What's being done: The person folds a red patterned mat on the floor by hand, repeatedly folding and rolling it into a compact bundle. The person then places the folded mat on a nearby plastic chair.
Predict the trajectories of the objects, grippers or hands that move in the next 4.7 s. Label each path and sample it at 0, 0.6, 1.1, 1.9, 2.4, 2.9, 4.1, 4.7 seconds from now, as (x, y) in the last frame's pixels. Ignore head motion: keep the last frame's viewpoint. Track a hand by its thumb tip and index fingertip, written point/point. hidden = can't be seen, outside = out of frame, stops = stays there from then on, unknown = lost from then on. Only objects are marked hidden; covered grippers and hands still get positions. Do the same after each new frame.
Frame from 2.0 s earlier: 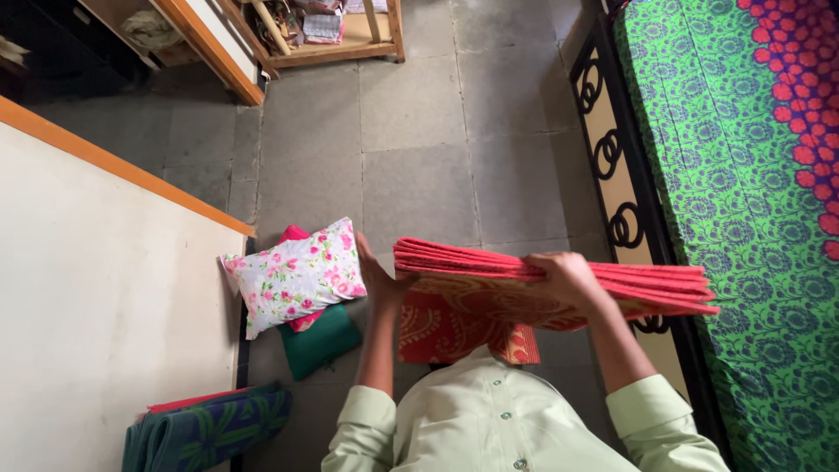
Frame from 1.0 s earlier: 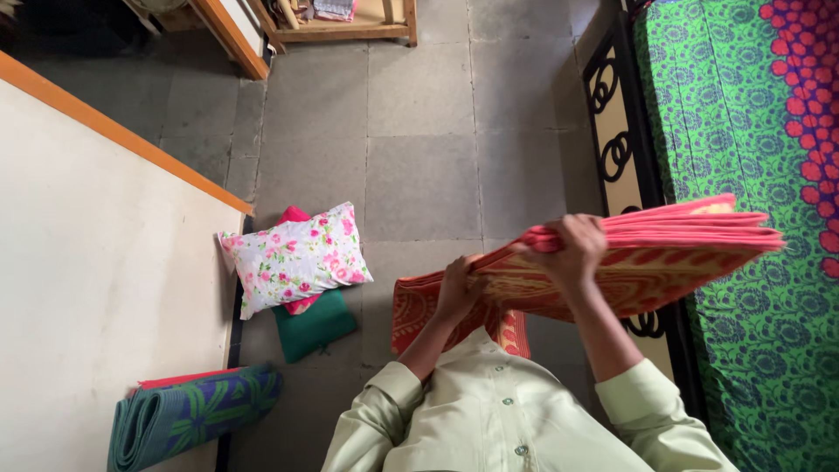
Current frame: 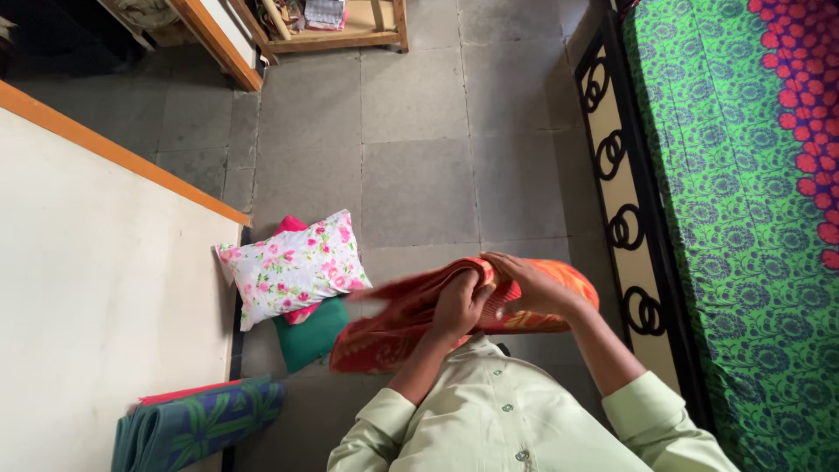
red patterned mat: (478, 295) (473, 291) (483, 301) (520, 310) (524, 317) (451, 313) (498, 309) (488, 337)
left hand: (492, 285)/(483, 280) (480, 298)/(468, 285) (450, 279)/(442, 256) (483, 298)/(469, 294) (516, 320)/(509, 302) (517, 329)/(509, 308) (490, 322)/(483, 310) (483, 328)/(492, 315)
right hand: (497, 311)/(486, 252) (477, 313)/(480, 270) (489, 302)/(513, 278) (567, 330)/(570, 292) (589, 281)/(617, 234) (505, 267)/(528, 252) (566, 270)/(580, 241) (482, 329)/(476, 282)

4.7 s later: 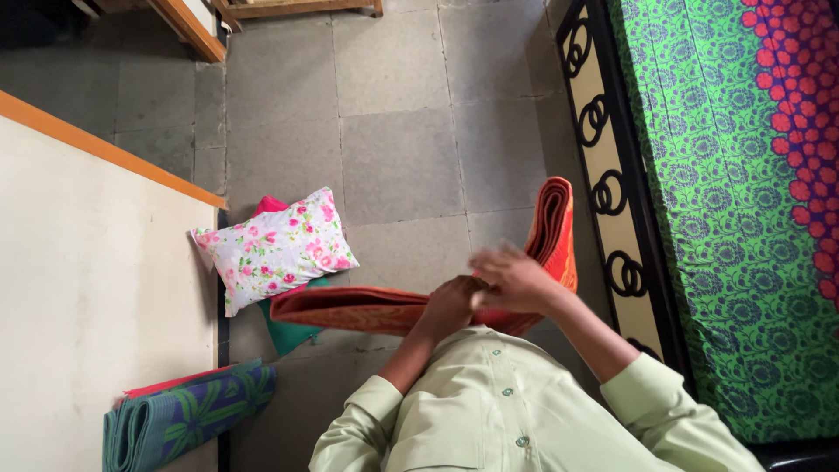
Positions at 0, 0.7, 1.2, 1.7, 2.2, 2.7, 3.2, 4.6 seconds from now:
red patterned mat: (478, 312) (462, 312) (468, 309) (481, 314) (485, 308) (476, 316) (484, 300) (466, 288)
left hand: (472, 303)/(481, 290) (470, 319)/(454, 283) (461, 318)/(454, 271) (467, 311)/(478, 295) (487, 315)/(481, 283) (466, 322)/(465, 300) (461, 291)/(467, 291) (440, 215)/(461, 225)
right hand: (472, 305)/(465, 258) (479, 322)/(486, 306) (493, 324)/(497, 307) (504, 330)/(510, 303) (482, 318)/(489, 300) (484, 312)/(499, 317) (498, 280)/(513, 278) (482, 280)/(505, 282)

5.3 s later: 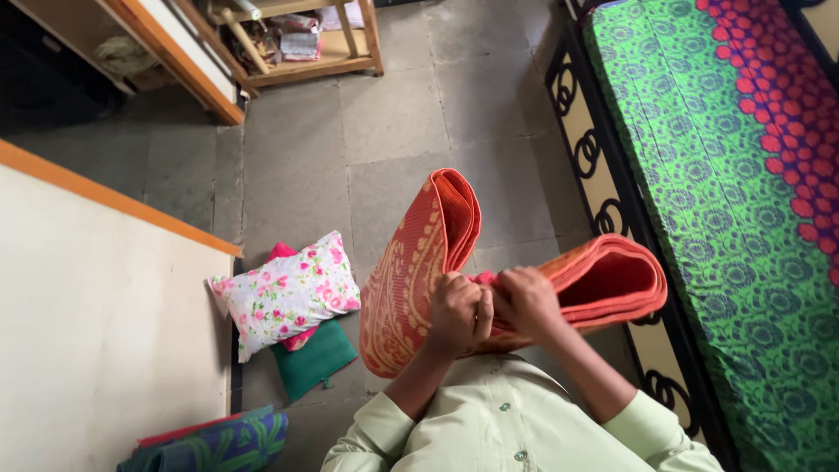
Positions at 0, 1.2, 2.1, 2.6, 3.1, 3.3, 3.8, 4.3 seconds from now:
red patterned mat: (485, 295) (478, 305) (495, 320) (500, 336) (489, 337) (487, 331) (465, 303) (443, 336)
left hand: (485, 293)/(478, 305) (477, 299)/(457, 313) (495, 360)/(473, 317) (495, 359)/(458, 328) (498, 335)/(468, 330) (498, 330)/(470, 327) (531, 355)/(503, 342) (435, 288)/(419, 279)
right hand: (488, 287)/(508, 286) (459, 348)/(471, 301) (519, 330)/(501, 300) (531, 371)/(519, 321) (516, 347)/(513, 336) (512, 337)/(520, 337) (471, 289)/(473, 297) (466, 326)/(461, 330)

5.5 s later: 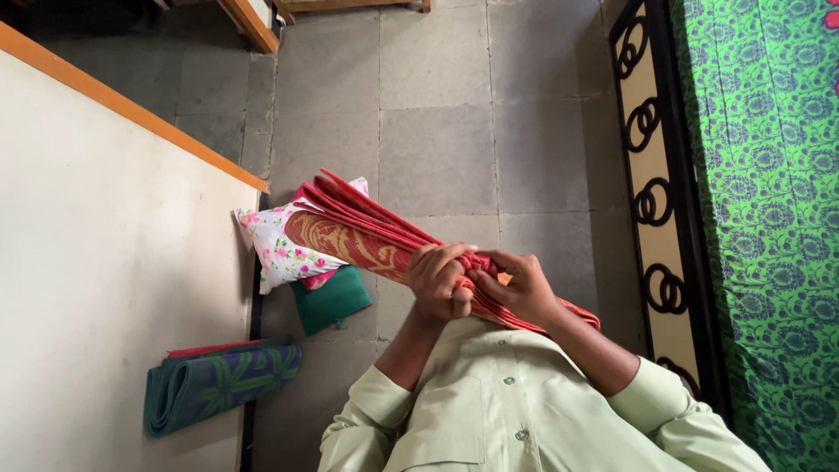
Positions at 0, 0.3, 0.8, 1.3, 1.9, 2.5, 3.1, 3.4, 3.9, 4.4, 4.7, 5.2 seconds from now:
red patterned mat: (446, 269) (450, 271) (451, 271) (444, 272) (447, 274) (445, 275) (467, 278) (464, 279) (448, 247) (492, 235) (517, 235) (492, 221)
left hand: (467, 284)/(460, 273) (443, 276)/(446, 275) (443, 276)/(445, 273) (451, 280)/(449, 275) (449, 291)/(447, 277) (437, 282)/(437, 282) (460, 266)/(458, 210) (437, 255)/(445, 220) (384, 231)/(388, 208) (436, 238)/(402, 210) (491, 267)/(482, 228) (473, 219)/(476, 192)
right hand: (476, 274)/(472, 255) (478, 272)/(466, 262) (471, 273)/(460, 252) (471, 277)/(460, 255) (457, 273)/(451, 254) (472, 283)/(461, 256) (487, 277)/(475, 258) (493, 279)/(492, 259) (510, 286)/(517, 249) (494, 244)/(501, 230) (512, 253)/(507, 238) (507, 258)/(537, 213)

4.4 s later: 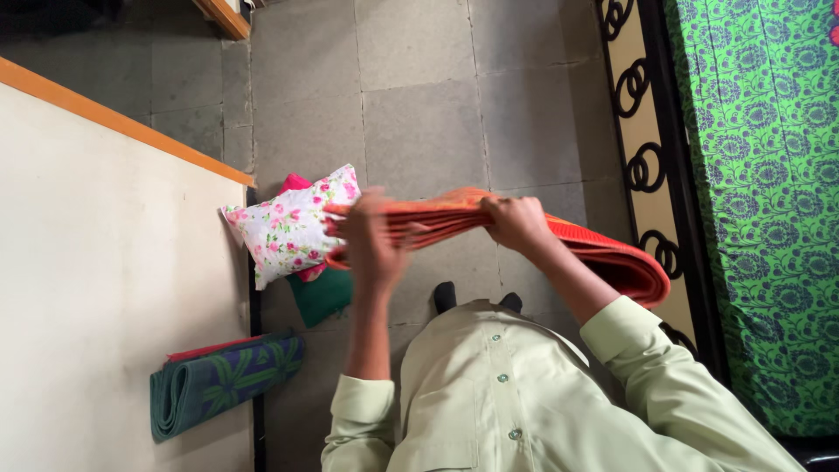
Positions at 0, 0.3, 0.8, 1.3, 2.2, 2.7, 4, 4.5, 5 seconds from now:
red patterned mat: (478, 216) (505, 213) (479, 201) (472, 180) (439, 174) (465, 235) (449, 271) (467, 263) (508, 274)
left hand: (420, 226)/(382, 199) (481, 248)/(469, 209) (459, 201)/(459, 172) (454, 186)/(433, 168) (414, 158)/(398, 132) (442, 216)/(431, 194) (472, 225)/(452, 222) (448, 268)/(429, 233) (478, 303)/(458, 263)
right hand: (483, 224)/(489, 209) (501, 231)/(496, 216) (496, 238)/(524, 189) (496, 194)/(506, 166) (455, 220)/(455, 188) (479, 260)/(444, 160) (479, 226)/(487, 193) (523, 238)/(524, 214) (566, 262)/(554, 236)

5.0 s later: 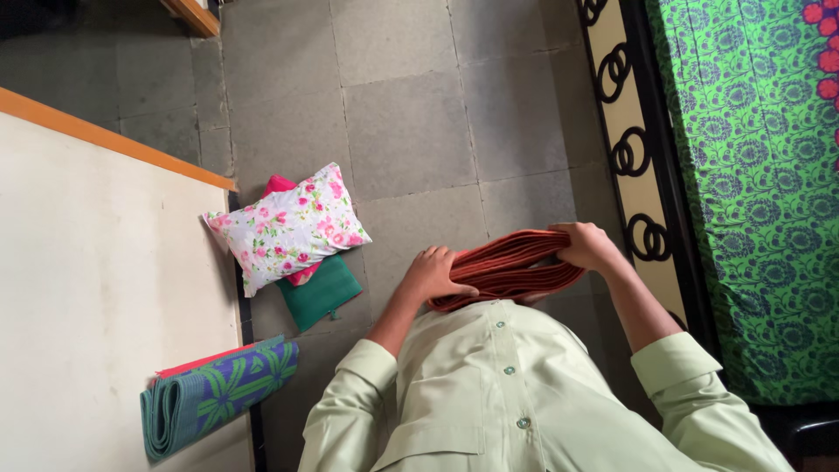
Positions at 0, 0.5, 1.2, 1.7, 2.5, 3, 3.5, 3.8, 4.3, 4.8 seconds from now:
red patterned mat: (505, 266) (508, 261) (509, 244) (479, 230) (472, 246) (474, 245) (491, 243) (512, 230) (532, 225) (542, 216)
left hand: (475, 296)/(454, 257) (467, 285)/(467, 226) (466, 246)/(468, 233) (438, 250)/(435, 237) (444, 269)/(431, 254) (447, 270)/(434, 254) (450, 276)/(451, 241) (451, 260)/(433, 209) (466, 216)/(454, 199) (508, 292)/(462, 194)
right hand: (563, 252)/(549, 227) (568, 243)/(554, 222) (575, 218)/(572, 190) (486, 269)/(467, 268) (480, 296)/(474, 266) (476, 273)/(478, 238) (496, 265)/(491, 238) (526, 247)/(531, 215) (546, 256)/(553, 216) (556, 240)/(568, 195)

